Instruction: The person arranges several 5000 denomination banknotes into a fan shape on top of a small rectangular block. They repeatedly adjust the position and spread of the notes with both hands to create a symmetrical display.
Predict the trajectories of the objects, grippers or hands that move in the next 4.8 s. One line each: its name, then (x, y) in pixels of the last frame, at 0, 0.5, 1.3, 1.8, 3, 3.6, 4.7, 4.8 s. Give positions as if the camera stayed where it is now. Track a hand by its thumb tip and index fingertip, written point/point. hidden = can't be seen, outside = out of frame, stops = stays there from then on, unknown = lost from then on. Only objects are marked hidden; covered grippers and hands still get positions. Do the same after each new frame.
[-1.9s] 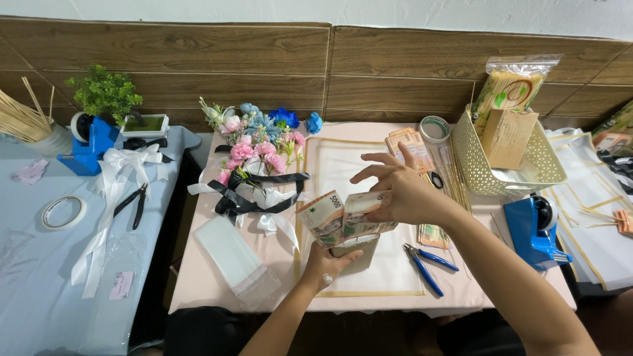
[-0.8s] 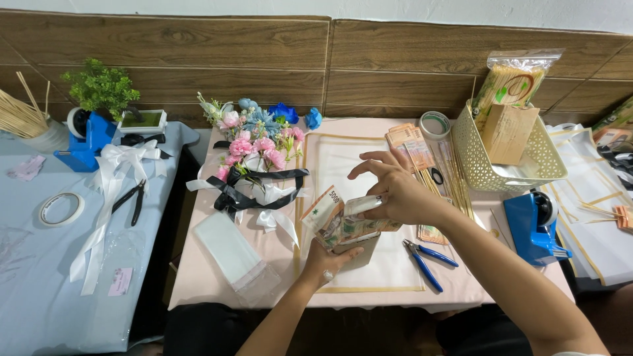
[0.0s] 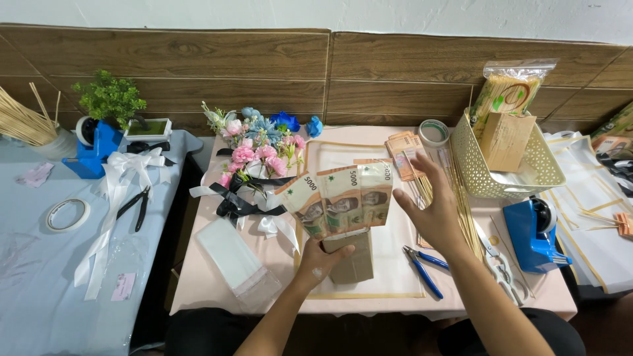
brown paper-wrapped foam block: (350, 257) (357, 267) (349, 271) (347, 271) (344, 259) (344, 265) stops
5000 banknote on a skewer: (305, 206) (306, 207) (311, 203) (307, 205) (277, 200) (274, 205) (271, 209) (273, 211)
5000 banknote on a skewer: (341, 199) (338, 201) (346, 203) (343, 203) (312, 201) (311, 208) (303, 201) (308, 203)
5000 banknote on a skewer: (375, 193) (372, 196) (378, 202) (375, 202) (347, 195) (350, 201) stops
left hand: (357, 248)/(343, 230) (354, 249)/(351, 234) (326, 234)/(326, 238) (324, 234)/(326, 235) (321, 223)/(303, 223) (323, 224)/(318, 237) (314, 215)/(309, 233) (320, 218)/(317, 228)
right hand: (394, 194)/(419, 153) (350, 261)/(356, 229) (351, 258)/(356, 238) (350, 258)/(354, 236) (338, 264)/(356, 231) (342, 271)/(359, 239) stops

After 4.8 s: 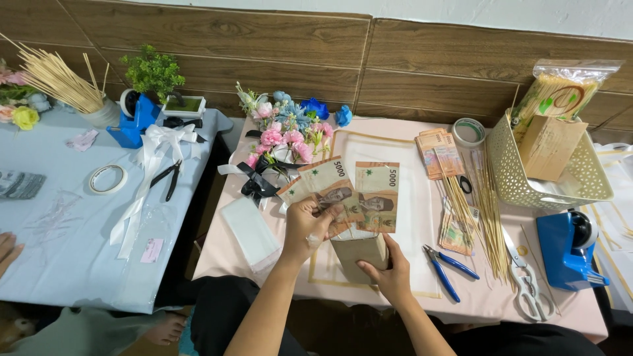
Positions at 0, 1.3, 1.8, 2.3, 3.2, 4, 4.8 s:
brown paper-wrapped foam block: (361, 258) (365, 258) (382, 264) (411, 257) (390, 252) stops
5000 banknote on a skewer: (296, 195) (298, 192) (336, 222) (392, 186) (376, 209) (362, 206) (365, 204)
5000 banknote on a skewer: (332, 190) (336, 196) (268, 164) (341, 202) hidden hidden hidden
5000 banknote on a skewer: (376, 197) (380, 197) (380, 197) (459, 196) (443, 220) (433, 213) (439, 212)
left hand: (343, 206)/(339, 216) (347, 212)/(342, 218) (290, 177)/(294, 187) (345, 215)/(336, 213) (387, 236)/(387, 236) (383, 241)/(378, 234) (384, 239)/(376, 232)
right hand: (361, 263)/(381, 234) (362, 265)/(383, 235) (383, 271)/(400, 239) (414, 261)/(428, 239) (397, 260)/(413, 235) (406, 234)/(408, 230) (413, 230)/(413, 225)

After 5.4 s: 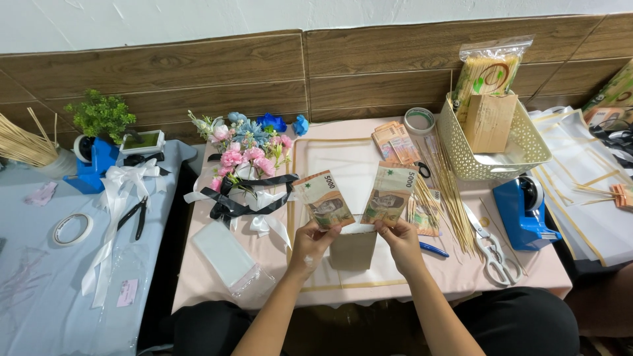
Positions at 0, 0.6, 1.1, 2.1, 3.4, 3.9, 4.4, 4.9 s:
5000 banknote on a skewer: (323, 200) (323, 198) (322, 196) (321, 195) (323, 204) (324, 206) (307, 197) (267, 175)
left hand: (347, 228)/(340, 231) (342, 226)/(336, 231) (337, 228)/(331, 231) (341, 227)/(335, 222) (363, 243)/(348, 226) (347, 237)/(341, 230) (333, 223)/(328, 223) (304, 203)/(304, 202)
right hand: (373, 220)/(370, 217) (375, 221)/(371, 218) (369, 225)/(368, 219) (370, 225)/(371, 216) (364, 233)/(369, 211) (354, 250)/(371, 211) stops

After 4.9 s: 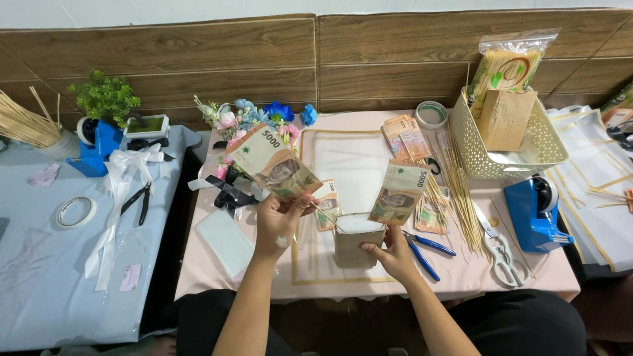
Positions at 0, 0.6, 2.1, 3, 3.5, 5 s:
5000 banknote on a skewer: (275, 164) (282, 158) (327, 169) (337, 193) (334, 202) (338, 197)
left hand: (313, 195)/(312, 194) (315, 190)/(312, 189) (342, 204)/(339, 202) (350, 223)/(346, 219) (349, 226)/(346, 224) (347, 227)/(344, 226)
right hand: (362, 247)/(379, 214) (363, 249)/(381, 214) (363, 249)/(380, 217) (362, 252)/(379, 221) (361, 250)/(377, 220) (377, 230)/(377, 227)

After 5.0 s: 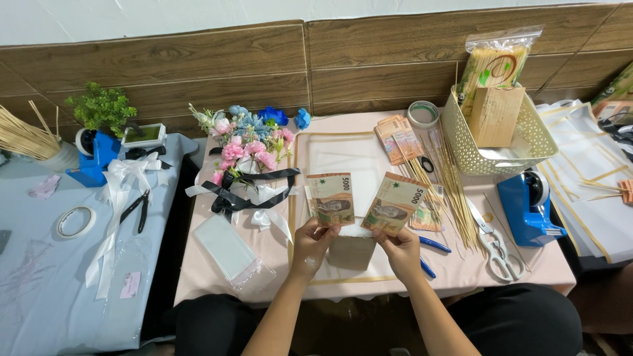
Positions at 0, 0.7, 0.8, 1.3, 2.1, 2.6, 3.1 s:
brown paper-wrapped foam block: (351, 248) (305, 213) (273, 210) (288, 218) (327, 231) stops
5000 banknote on a skewer: (331, 199) (246, 164) (209, 166) (233, 169) (299, 178) stops
5000 banknote on a skewer: (319, 206) (319, 206) (319, 206) (330, 182) (297, 118) stops
5000 banknote on a skewer: (394, 205) (297, 136) (254, 138) (278, 145) (348, 161) stops
left hand: (341, 228)/(338, 227) (300, 211)/(286, 198) (267, 205)/(255, 201) (282, 210)/(271, 203) (330, 226)/(312, 208) stops
right hand: (371, 229)/(370, 227) (362, 229)/(362, 227) (343, 243)/(349, 238) (358, 234)/(361, 231) (327, 184)/(329, 177) (327, 186)/(329, 179) (328, 191)/(329, 186)

